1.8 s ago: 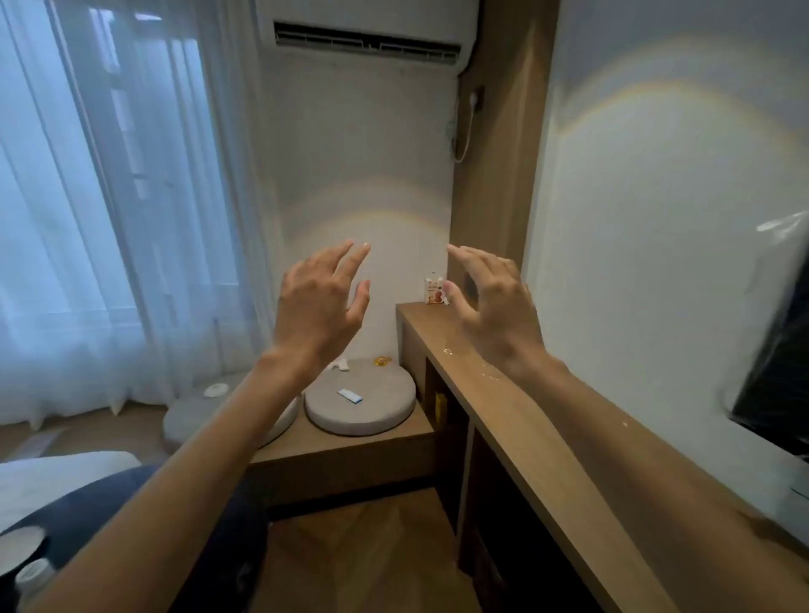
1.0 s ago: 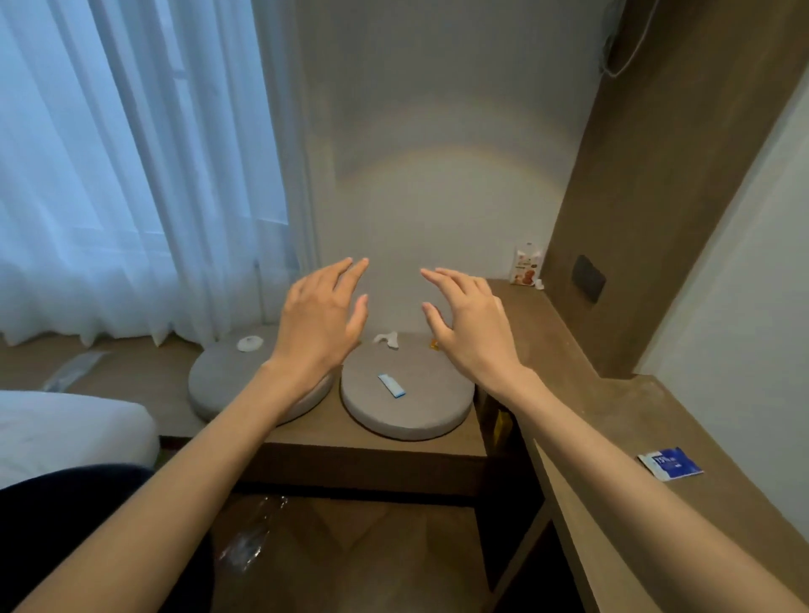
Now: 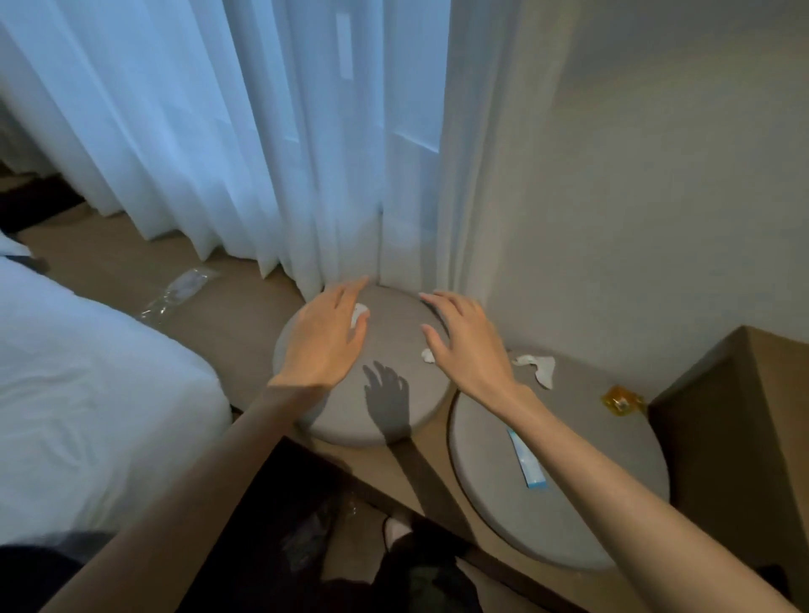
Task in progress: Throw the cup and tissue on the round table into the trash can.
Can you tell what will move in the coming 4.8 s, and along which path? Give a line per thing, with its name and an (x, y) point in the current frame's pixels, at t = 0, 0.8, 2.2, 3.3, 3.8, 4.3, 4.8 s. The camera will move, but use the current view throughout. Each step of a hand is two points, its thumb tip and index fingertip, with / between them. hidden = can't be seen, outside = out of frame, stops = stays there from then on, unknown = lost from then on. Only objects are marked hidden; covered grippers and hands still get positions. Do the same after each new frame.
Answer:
white round paper cup lid: (358, 313) (358, 313) (391, 321) outside outside outside outside
small crumpled white tissue: (429, 356) (429, 356) (446, 333) outside outside outside outside
left hand: (365, 310)/(362, 275) (365, 318)/(349, 295) (407, 339)/(389, 299) outside outside outside outside
right hand: (426, 324)/(425, 293) (424, 338)/(428, 326) (439, 332)/(441, 320) outside outside outside outside

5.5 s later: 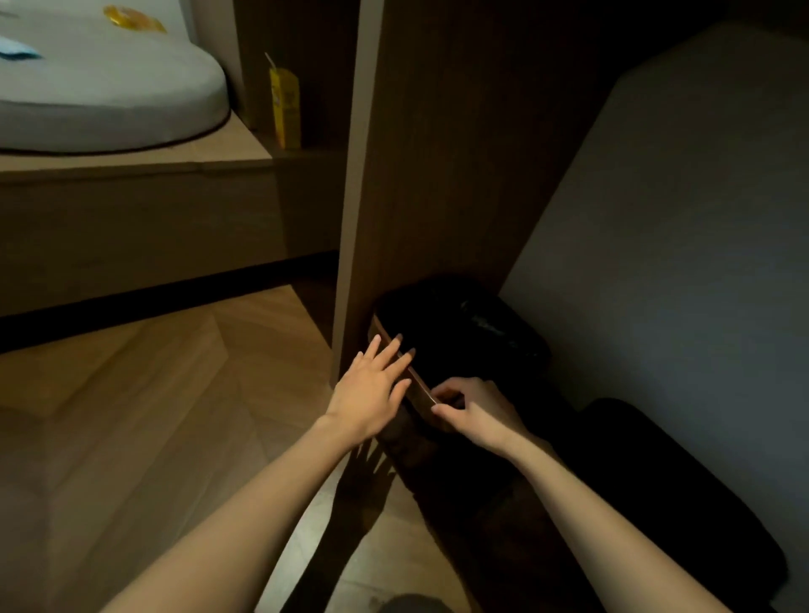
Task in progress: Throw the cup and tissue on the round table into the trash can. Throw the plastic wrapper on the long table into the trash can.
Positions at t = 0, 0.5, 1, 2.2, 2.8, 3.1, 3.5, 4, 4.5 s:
left hand: (410, 376)/(414, 344) (363, 333)/(373, 291) unknown
right hand: (430, 404)/(427, 394) (407, 356)/(404, 324) unknown

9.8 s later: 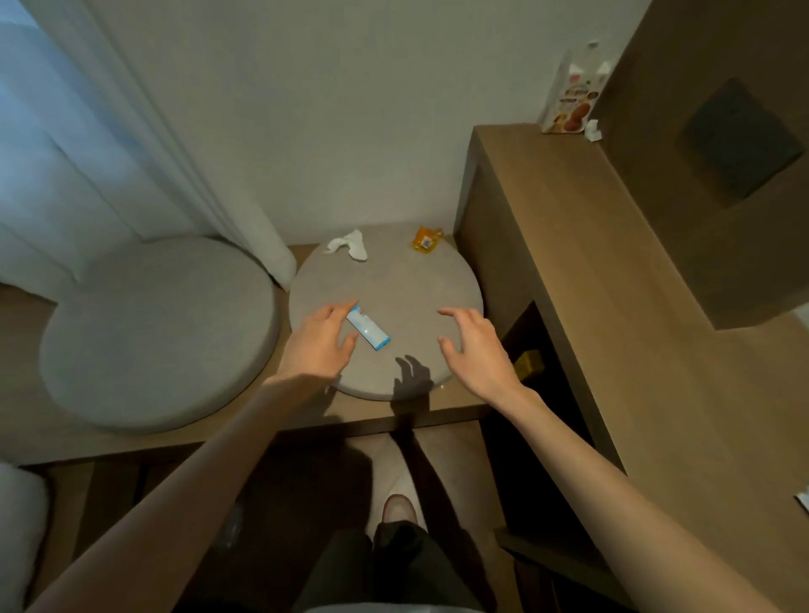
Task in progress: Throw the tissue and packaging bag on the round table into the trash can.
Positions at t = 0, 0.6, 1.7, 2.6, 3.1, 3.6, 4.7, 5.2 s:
light blue and white packet: (368, 327) (368, 327) (358, 277) (315, 265) (317, 249) (330, 311) outside outside
orange snack wrapper: (427, 239) (427, 239) (410, 240) (343, 252) (369, 236) (410, 318) outside outside
twisted white tissue: (349, 244) (349, 244) (349, 244) (365, 281) (356, 247) (386, 330) outside outside
left hand: (355, 329)/(354, 290) (361, 308)/(369, 289) (361, 286)/(349, 287) (321, 271)/(310, 274) (324, 258)/(310, 262) (337, 329)/(321, 322) outside outside
right hand: (439, 333)/(438, 304) (406, 270)/(406, 254) (407, 251)/(406, 250) (356, 256)/(349, 241) (375, 247)/(368, 226) (412, 334)/(411, 302) outside outside

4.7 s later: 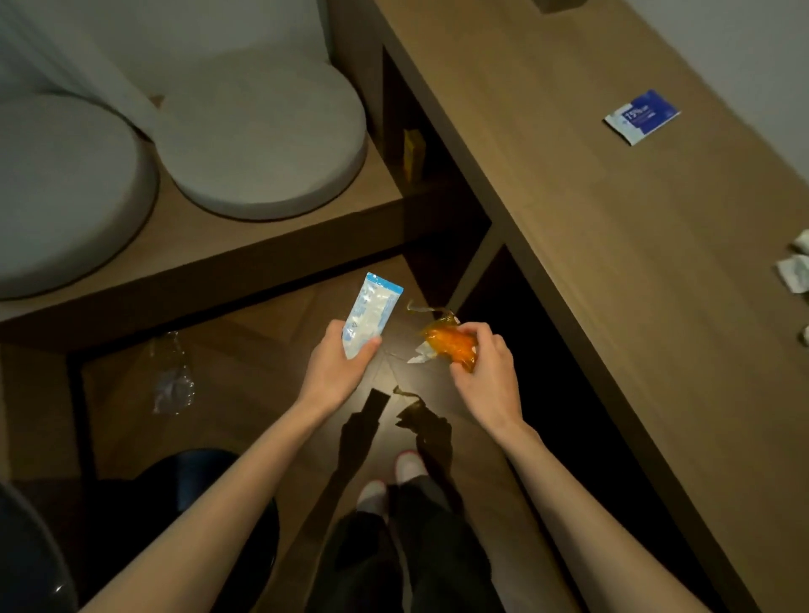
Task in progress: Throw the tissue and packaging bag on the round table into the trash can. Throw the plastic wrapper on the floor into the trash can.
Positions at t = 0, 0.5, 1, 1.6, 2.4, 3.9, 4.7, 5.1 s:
light blue and white packet: (372, 313) (436, 365) (490, 345) hidden hidden hidden hidden hidden
orange snack wrapper: (451, 343) (499, 397) (526, 357) hidden hidden hidden hidden hidden
twisted white tissue: (423, 353) (474, 399) (508, 363) hidden hidden hidden hidden hidden
left hand: (379, 334)/(359, 320) (440, 382)/(424, 366) (486, 363)/(481, 341) (488, 365)/(488, 345) (440, 357)/(445, 331) outside outside outside
right hand: (448, 359)/(458, 322) (494, 408)/(510, 386) (519, 369)/(542, 353) (518, 385)/(522, 377) (471, 352)/(474, 333) outside outside outside

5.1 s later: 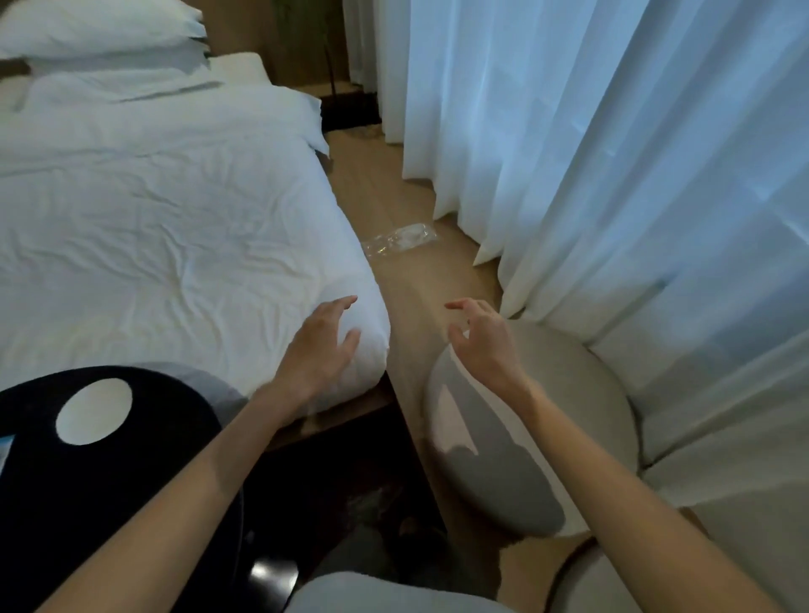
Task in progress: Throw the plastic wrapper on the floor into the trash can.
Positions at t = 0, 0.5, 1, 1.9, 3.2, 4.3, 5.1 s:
clear crinkled plastic bag: (399, 239) (399, 239) (399, 239) (412, 252) (400, 381) (399, 530) (397, 526)
left hand: (359, 326)/(355, 292) (385, 232)/(383, 214) (386, 230)/(385, 218) (392, 269)/(396, 269) (399, 396)/(399, 394) (379, 520)/(380, 493) (360, 514)/(364, 508)
right hand: (454, 324)/(447, 305) (439, 245)/(438, 230) (415, 230)/(416, 221) (407, 273)/(407, 268) (399, 394)/(408, 393) (400, 535)/(398, 523) (399, 526)/(399, 520)

